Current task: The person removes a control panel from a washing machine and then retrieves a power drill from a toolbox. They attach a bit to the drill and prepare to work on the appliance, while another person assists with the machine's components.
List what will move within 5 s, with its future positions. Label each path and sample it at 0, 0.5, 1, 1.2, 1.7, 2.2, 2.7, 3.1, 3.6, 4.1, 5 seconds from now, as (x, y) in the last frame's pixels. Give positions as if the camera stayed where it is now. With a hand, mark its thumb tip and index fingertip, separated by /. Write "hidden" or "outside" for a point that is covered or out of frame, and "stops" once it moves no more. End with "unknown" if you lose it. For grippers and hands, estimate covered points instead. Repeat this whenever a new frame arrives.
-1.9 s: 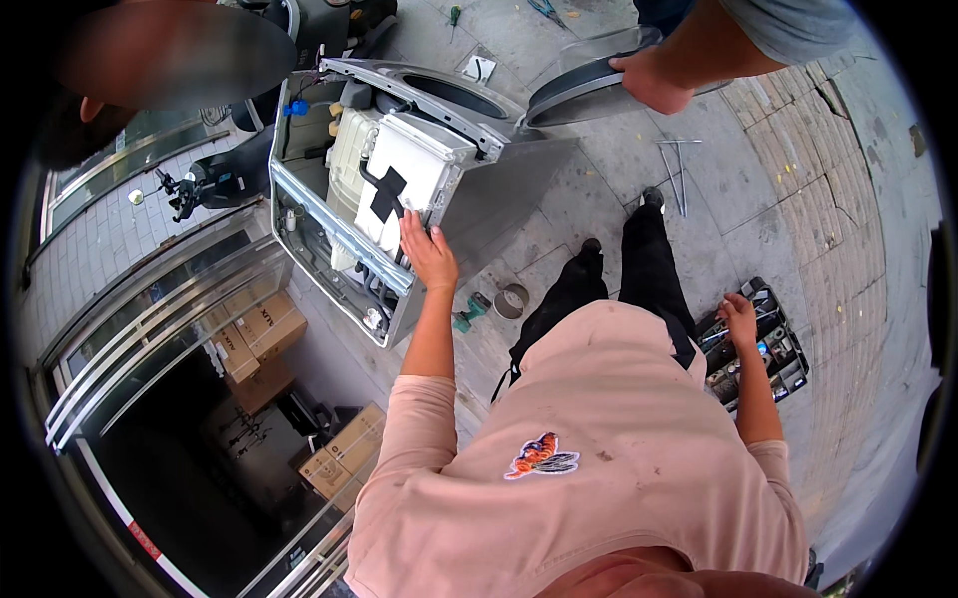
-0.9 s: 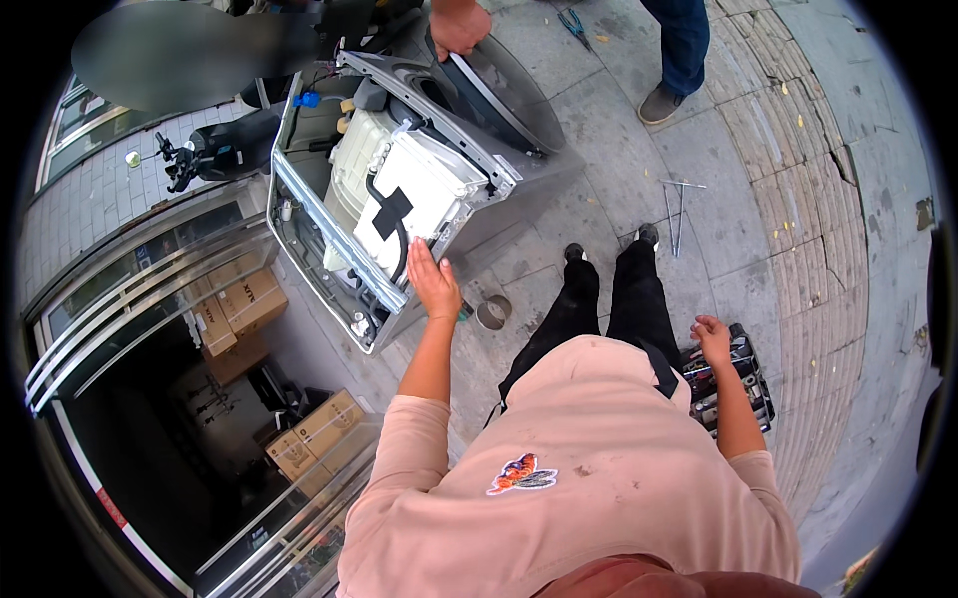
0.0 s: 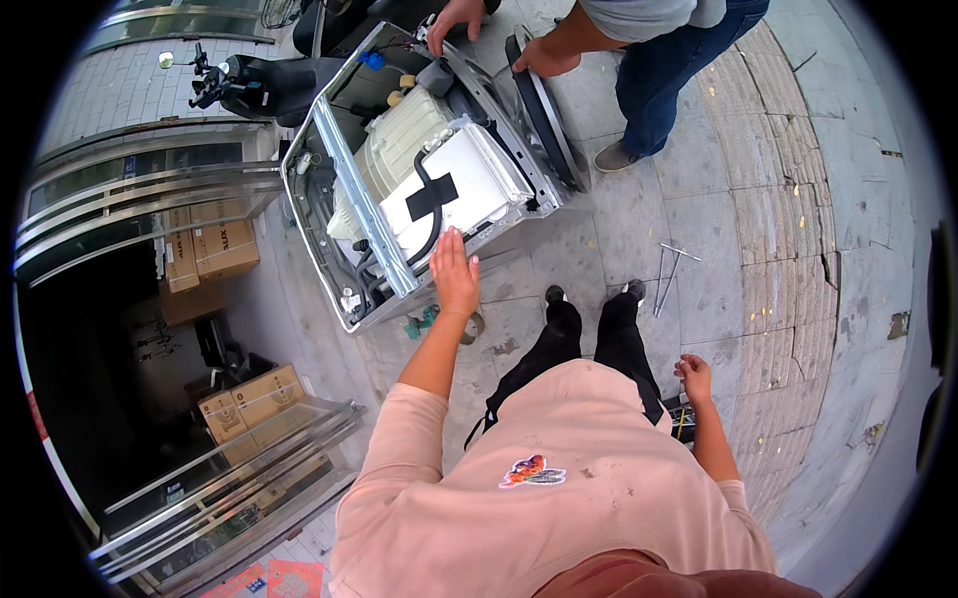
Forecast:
left hand: (475, 257)/(457, 230) (474, 256)/(457, 230) (442, 259)/(426, 235) (441, 249)/(427, 224) (438, 243)/(431, 221) (438, 246)/(430, 222) (438, 245)/(430, 221) (438, 245)/(431, 221) (443, 246)/(432, 221) (446, 245)/(434, 221) unknown
right hand: (682, 362)/(681, 355) (680, 349)/(678, 342) (662, 356)/(663, 351) (651, 362)/(652, 358) (647, 371)/(646, 368) (659, 363)/(659, 359) (657, 359)/(657, 355) (662, 358)/(661, 353) (662, 348)/(661, 344) (662, 343)/(661, 337) (658, 340)/(657, 334)

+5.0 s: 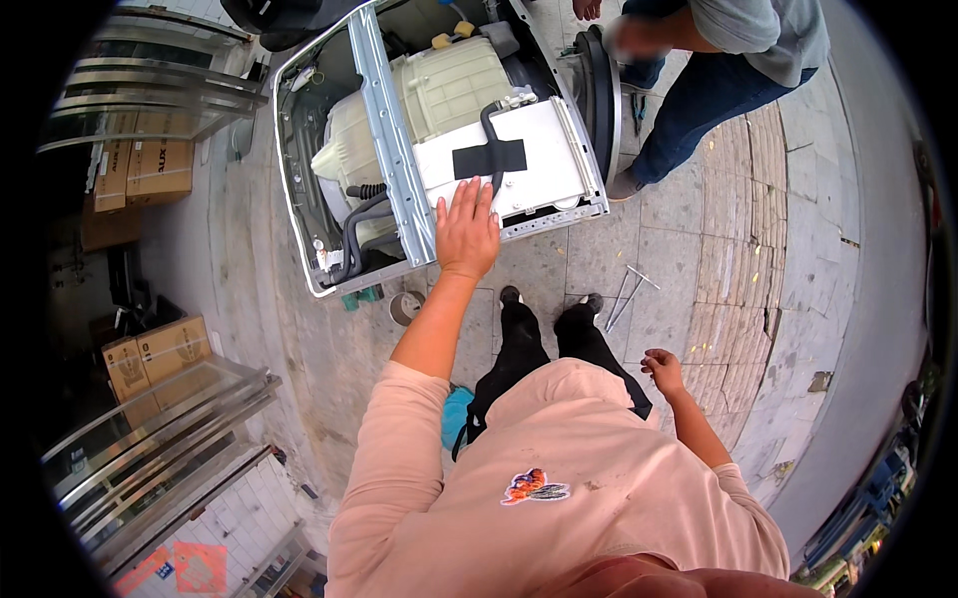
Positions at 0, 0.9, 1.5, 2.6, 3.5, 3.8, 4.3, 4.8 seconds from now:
right hand: (648, 358)/(645, 353) (640, 370)/(639, 366) (538, 457)/(540, 452) (538, 526)/(540, 521) (563, 489)/(565, 483) (568, 483)/(569, 477) (576, 448)/(579, 441) (593, 345)/(598, 333)

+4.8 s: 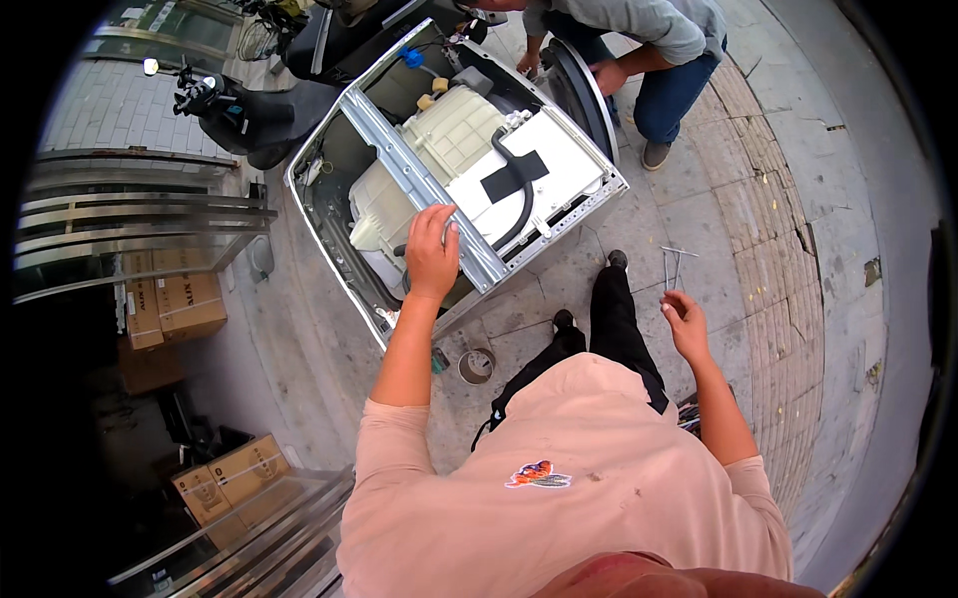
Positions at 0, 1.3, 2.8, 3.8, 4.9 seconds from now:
left hand: (454, 225)/(454, 209) (470, 64)/(455, 62) (477, 96)/(480, 85) (537, 256)/(549, 238) (542, 247)/(555, 221)
right hand: (666, 307)/(665, 296) (592, 179)/(597, 150) (590, 181)/(584, 160) (569, 194)/(579, 194) (561, 194)/(563, 194)

